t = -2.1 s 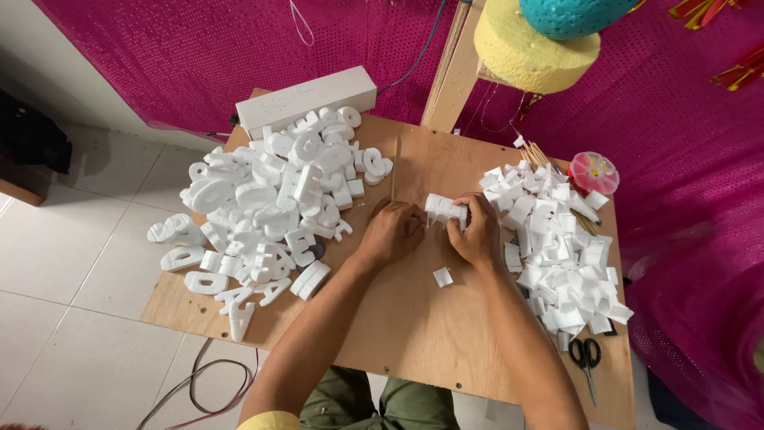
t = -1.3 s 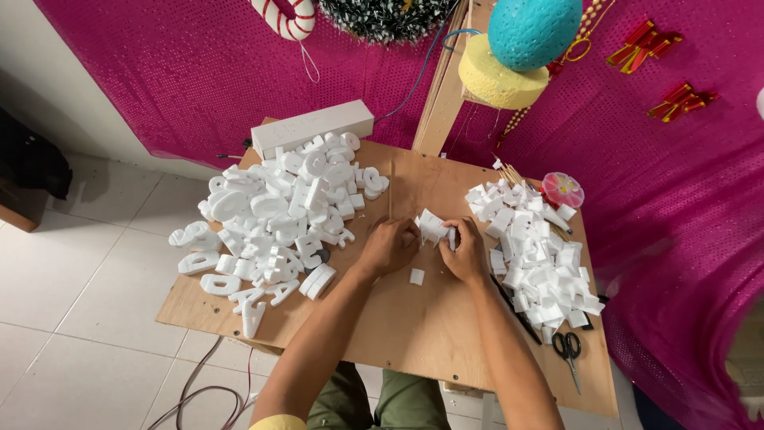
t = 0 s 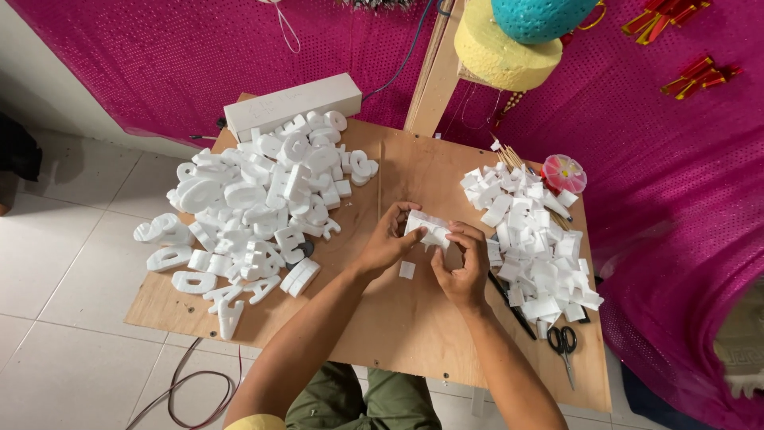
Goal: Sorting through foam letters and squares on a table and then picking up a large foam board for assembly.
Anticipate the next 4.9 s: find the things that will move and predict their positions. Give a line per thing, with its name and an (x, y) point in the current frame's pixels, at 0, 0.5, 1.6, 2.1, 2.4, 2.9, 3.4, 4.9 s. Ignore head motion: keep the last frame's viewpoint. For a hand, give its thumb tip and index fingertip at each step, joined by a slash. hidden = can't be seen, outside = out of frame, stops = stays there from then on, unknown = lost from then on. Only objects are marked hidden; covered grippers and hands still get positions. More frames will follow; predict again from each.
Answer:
notched white foam offcut: (429, 228) (433, 227) (435, 233) (435, 232) (433, 231) (445, 227) (436, 222) (528, 214)
left hand: (426, 232)/(420, 210) (429, 230)/(420, 211) (426, 242)/(426, 216) (419, 237)/(422, 213) (419, 236)/(420, 210) (423, 227)/(429, 216) (432, 225)/(429, 210) (426, 263)/(436, 238)
right hand: (438, 245)/(448, 237) (442, 240)/(450, 241) (444, 241)/(448, 225) (443, 241)/(447, 226) (443, 244)/(446, 229) (455, 236)/(465, 226) (455, 237)/(463, 226) (531, 227)/(539, 220)

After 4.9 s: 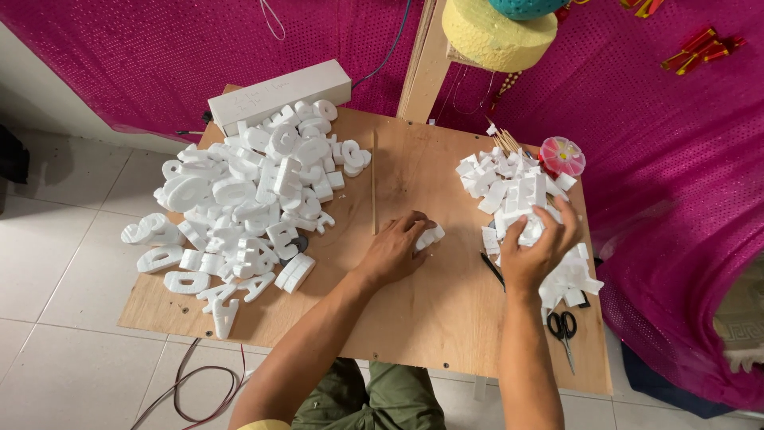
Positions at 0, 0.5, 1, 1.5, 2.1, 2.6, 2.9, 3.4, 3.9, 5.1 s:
small white foam letter: (430, 236) (431, 233) (434, 230) (429, 225) (437, 228) (442, 215) (439, 217) (433, 184) (419, 166) (408, 167)
thin wooden stick: (374, 182) (374, 182) (374, 182) (374, 182) (374, 182) (373, 175) (379, 179) (386, 180) (395, 178) (399, 182)
left hand: (422, 254)/(432, 229) (423, 248)/(426, 223) (427, 255)/(426, 225) (422, 249)/(420, 221) (411, 233)/(410, 208) (378, 232)/(379, 211) (376, 241)/(379, 219) (382, 240)/(384, 220) (388, 239)/(390, 213) (389, 245)/(394, 217)
right hand: (528, 215)/(536, 208) (460, 222)/(450, 211) (451, 224)/(447, 218) (443, 224)/(437, 214) (437, 230)/(448, 213) (430, 228)/(451, 202) (434, 232)/(443, 213) (433, 196)/(437, 182) (429, 176)/(421, 165) (419, 177)/(415, 162)

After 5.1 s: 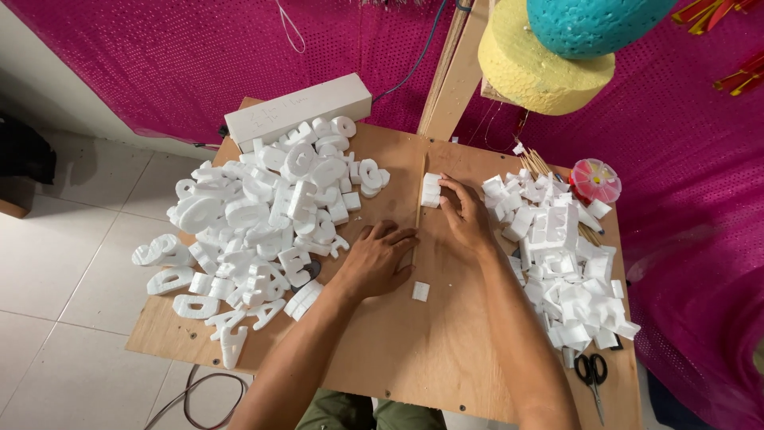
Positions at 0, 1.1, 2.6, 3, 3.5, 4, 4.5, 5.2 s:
right hand: (442, 199)/(438, 183) (441, 202)/(440, 179) (439, 205)/(439, 183) (437, 206)/(438, 184) (437, 209)/(438, 187) stops

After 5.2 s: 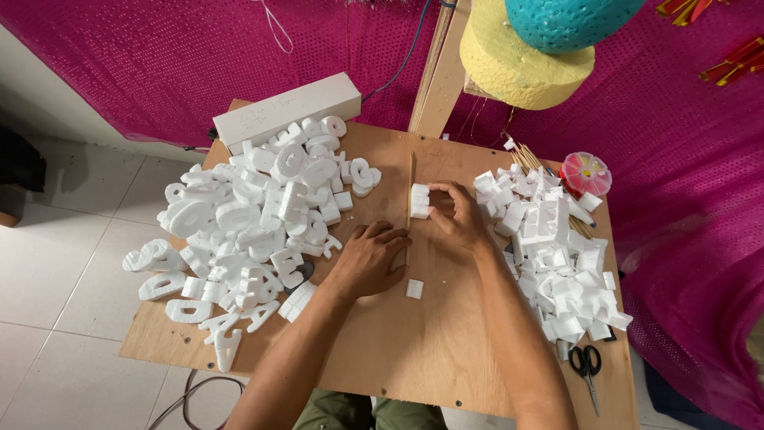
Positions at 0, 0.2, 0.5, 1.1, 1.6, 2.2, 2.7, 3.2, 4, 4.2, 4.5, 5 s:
small white foam letter: (419, 201) (419, 201) (419, 202) (420, 204) (419, 206) (419, 208) (419, 209) (420, 211) stops

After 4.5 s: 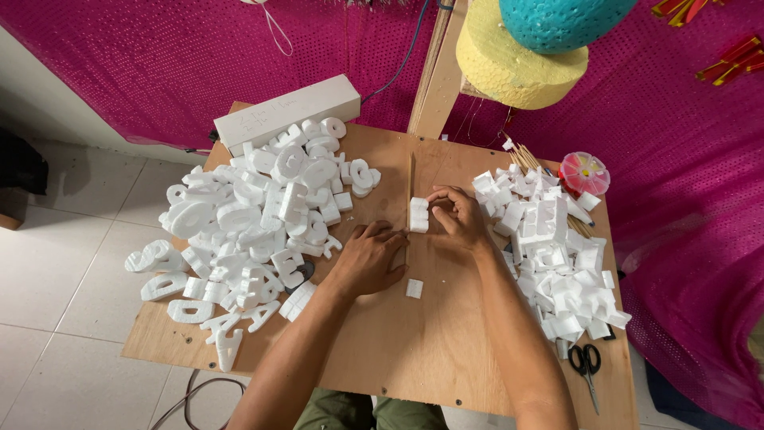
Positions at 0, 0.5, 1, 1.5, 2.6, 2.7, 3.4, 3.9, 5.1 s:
small white foam letter: (419, 215) (419, 216) (419, 217) (419, 219) (419, 222) (419, 221) (420, 224) (421, 233) (394, 230)
left hand: (402, 271)/(402, 247) (402, 271)/(402, 247) (402, 272)/(403, 248) (401, 273)/(402, 248) (402, 271)/(401, 249) (402, 271)/(401, 248) (403, 271)/(402, 247) (403, 272)/(403, 248) (407, 271)/(410, 262)
right hand: (435, 209)/(429, 201) (435, 209)/(428, 202) (435, 210)/(428, 204) (434, 211)/(427, 205) (434, 210)/(428, 208) (434, 211)/(428, 209) (434, 211)/(429, 213) (436, 209)/(432, 210) (400, 241)/(410, 218)

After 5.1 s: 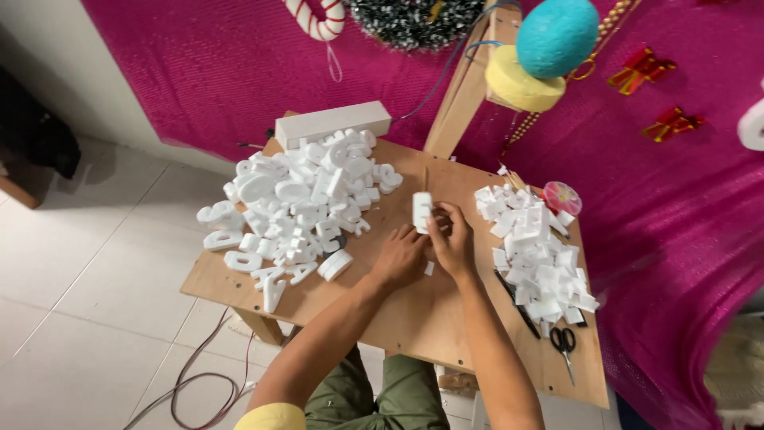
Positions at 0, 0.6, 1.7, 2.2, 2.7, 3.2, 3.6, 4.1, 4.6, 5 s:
small oblong white foam scrap: hidden hidden hidden hidden hidden (503, 256) (493, 256) (481, 261) (479, 261) (479, 269)
left hand: (424, 254)/(427, 246) (387, 239)/(388, 228) (415, 249)/(422, 240) (414, 248)/(421, 240) (421, 254)/(427, 249) (426, 261)/(433, 258) (432, 264)/(439, 260) (457, 285)/(465, 279) (461, 276)/(467, 270) (455, 277)/(462, 269)
right hand: (427, 219)/(435, 204) (377, 235)/(376, 221) (555, 296)/(571, 285) (496, 334)/(496, 331) (484, 323)/(480, 309) (473, 279)/(480, 261) (471, 284)/(476, 269) (514, 271)/(510, 259) (479, 274)/(485, 259) (499, 274)/(496, 258)

